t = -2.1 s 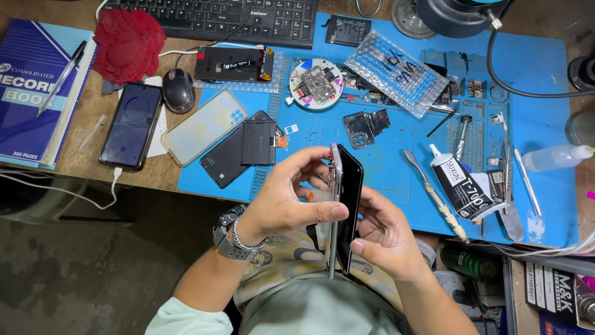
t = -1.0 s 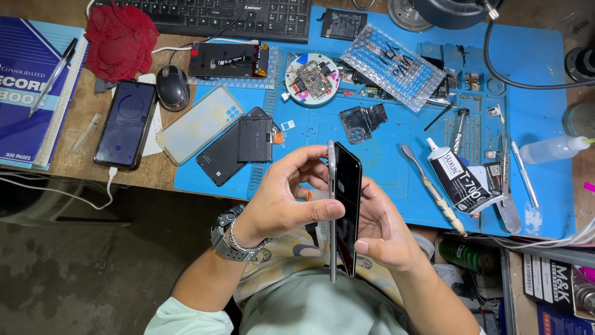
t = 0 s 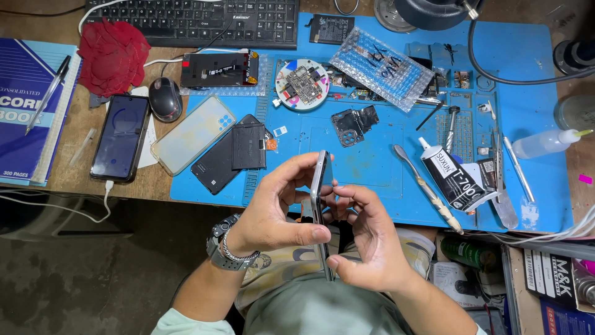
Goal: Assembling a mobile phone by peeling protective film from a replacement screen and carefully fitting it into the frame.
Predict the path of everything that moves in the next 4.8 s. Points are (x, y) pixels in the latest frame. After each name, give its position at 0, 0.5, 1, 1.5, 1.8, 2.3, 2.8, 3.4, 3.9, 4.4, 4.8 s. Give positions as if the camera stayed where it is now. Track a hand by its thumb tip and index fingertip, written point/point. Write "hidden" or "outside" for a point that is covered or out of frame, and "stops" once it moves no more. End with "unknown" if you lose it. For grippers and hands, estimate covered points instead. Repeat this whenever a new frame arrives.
silver phone frame: (318, 212) (316, 212) (309, 210) (291, 195) (288, 191) (313, 191) (307, 180) (294, 181) (298, 187) (300, 187) (326, 197)
black replacement phone screen: (325, 210) (324, 210) (317, 206) (297, 192) (294, 188) (319, 196) (350, 175) (412, 191) (393, 188) (379, 190) (353, 190)
left hand: (325, 233)/(329, 158) (323, 237)/(329, 159) (313, 213)/(326, 153) (262, 159)/(306, 136) (254, 152)/(303, 137) (322, 178)/(313, 138) (316, 169)/(303, 128) (288, 213)/(282, 129) (304, 235)/(292, 135) (309, 238)/(300, 141) (331, 215)/(324, 152)
right hand: (331, 259)/(338, 193) (329, 258)/(337, 193) (325, 244)/(333, 182) (340, 264)/(346, 233) (340, 239)/(341, 231) (325, 242)/(325, 200) (347, 227)/(340, 185) (356, 245)/(404, 178) (351, 249)/(380, 178) (346, 252)/(370, 178) (345, 246)/(352, 207)

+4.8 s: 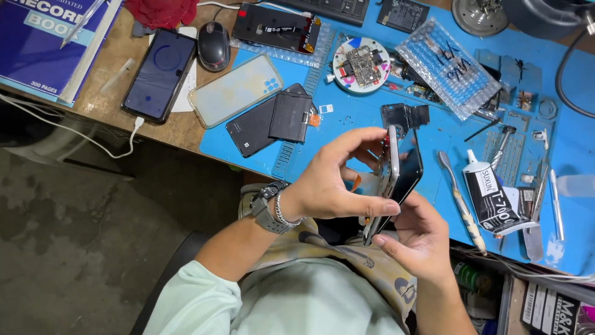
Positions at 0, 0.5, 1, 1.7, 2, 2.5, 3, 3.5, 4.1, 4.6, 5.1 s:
silver phone frame: (385, 184) (385, 182) (384, 180) (367, 171) (369, 169) (367, 170) (367, 174) (366, 175) (368, 181) (365, 181) (361, 189)
black replacement phone screen: (400, 184) (394, 183) (389, 183) (374, 169) (375, 167) (373, 168) (373, 173) (372, 174) (372, 181) (369, 180) (366, 188)
left hand: (392, 204)/(390, 137) (391, 200)/(388, 137) (390, 195)/(390, 137) (361, 134)/(384, 125) (355, 128)/(387, 127) (350, 129)/(390, 124) (350, 137)/(395, 124) (349, 137)/(396, 121) (350, 145)/(369, 112) (350, 153)/(365, 115) (346, 171)/(358, 120)
right hand: (378, 238)/(394, 201) (377, 236)/(388, 195) (373, 236)/(384, 195) (376, 235)/(396, 214) (402, 219)/(409, 207) (401, 223)/(403, 210) (395, 237)/(394, 222) (390, 246)/(386, 234) (397, 251)/(391, 241) (397, 250)/(390, 236) (394, 255)/(387, 246)

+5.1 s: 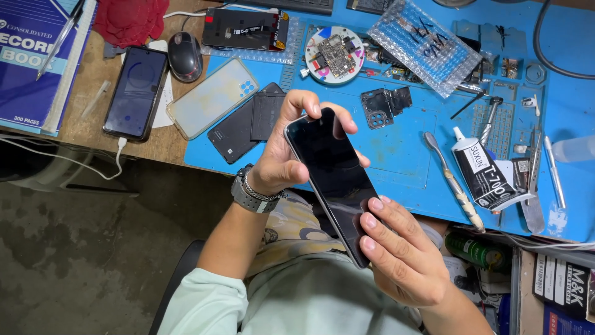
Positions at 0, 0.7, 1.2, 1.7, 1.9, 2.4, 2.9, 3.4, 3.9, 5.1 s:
silver phone frame: (330, 187) (333, 170) (332, 174) (323, 179) (322, 180) (342, 196) (352, 197) (351, 180) (357, 188) (359, 176)
black replacement phone screen: (335, 185) (335, 169) (325, 180) (316, 184) (316, 186) (347, 206) (356, 204) (349, 188) (356, 194) (357, 185)
left hand: (306, 172)/(316, 118) (291, 122)/(321, 95) (262, 135)/(279, 107) (251, 146)/(265, 111) (258, 151)/(280, 113) (334, 202)/(360, 158) (343, 210)/(372, 165) (319, 176)/(325, 160) (317, 187)/(323, 166) (319, 167)/(321, 153)
right hand: (375, 248)/(364, 240) (357, 240)/(345, 227) (372, 247)/(371, 231) (372, 243)/(366, 247) (373, 240)/(365, 239) (372, 223)/(359, 231) (369, 222)/(353, 210) (397, 217)/(395, 196) (412, 211)/(406, 196) (413, 203)/(406, 198)

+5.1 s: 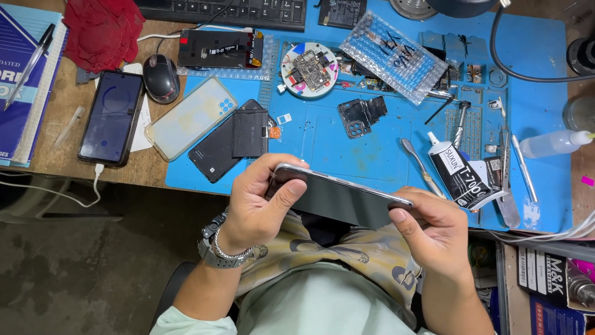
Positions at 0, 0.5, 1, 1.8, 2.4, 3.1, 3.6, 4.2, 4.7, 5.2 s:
silver phone frame: (341, 189) (345, 198) (346, 214) (351, 210) (356, 194) (351, 191) (337, 189) (331, 186) (353, 192) (335, 187)
black replacement phone screen: (339, 198) (346, 202) (349, 216) (353, 213) (358, 197) (354, 194) (339, 191) (333, 189) (355, 195) (336, 189)
left hand: (300, 184)/(302, 169) (329, 212)/(332, 197) (332, 219)/(344, 208) (337, 215)/(346, 204) (341, 208)/(348, 198) (334, 207)/(338, 193) (316, 204)/(319, 189) (307, 201)/(310, 186) (332, 211)/(337, 195) (310, 203)/(313, 186)
right hand: (395, 212)/(389, 207) (371, 204)/(371, 198) (360, 210)/(357, 206) (360, 210)/(357, 204) (363, 203)/(368, 202) (375, 194)/(377, 201) (395, 188)/(395, 194) (396, 189)/(399, 190) (362, 197)/(364, 198) (388, 188)/(387, 191)

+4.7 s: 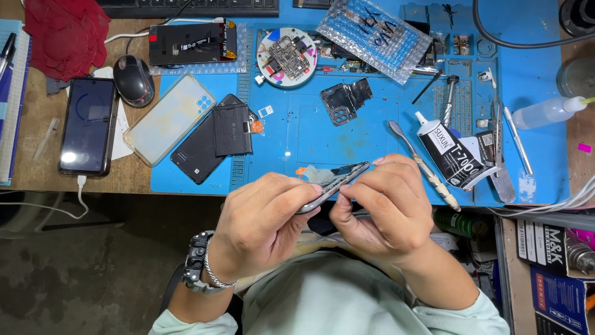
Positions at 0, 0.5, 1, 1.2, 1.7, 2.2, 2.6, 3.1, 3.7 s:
silver phone frame: (333, 187) (313, 183) (304, 183) (307, 184) (306, 168) (311, 174) (310, 176) (309, 185) (309, 169)
black replacement phone screen: (335, 190) (315, 186) (305, 186) (307, 188) (305, 175) (311, 180) (310, 183) (309, 190) (309, 169)
left hand: (310, 210)/(315, 191) (289, 202)/(290, 184) (275, 200)/(276, 185) (277, 199)/(279, 185) (251, 150)/(257, 134) (271, 166)/(266, 146) (273, 180)/(260, 159) (274, 191)/(259, 171) (275, 149)/(271, 145)
right hand: (343, 191)/(346, 192) (371, 177)/(372, 181) (407, 168)/(404, 172) (415, 160)/(405, 183) (355, 195)/(353, 181) (371, 193)/(364, 187) (364, 194)/(364, 181) (364, 198)/(366, 188) (360, 152)/(365, 172)

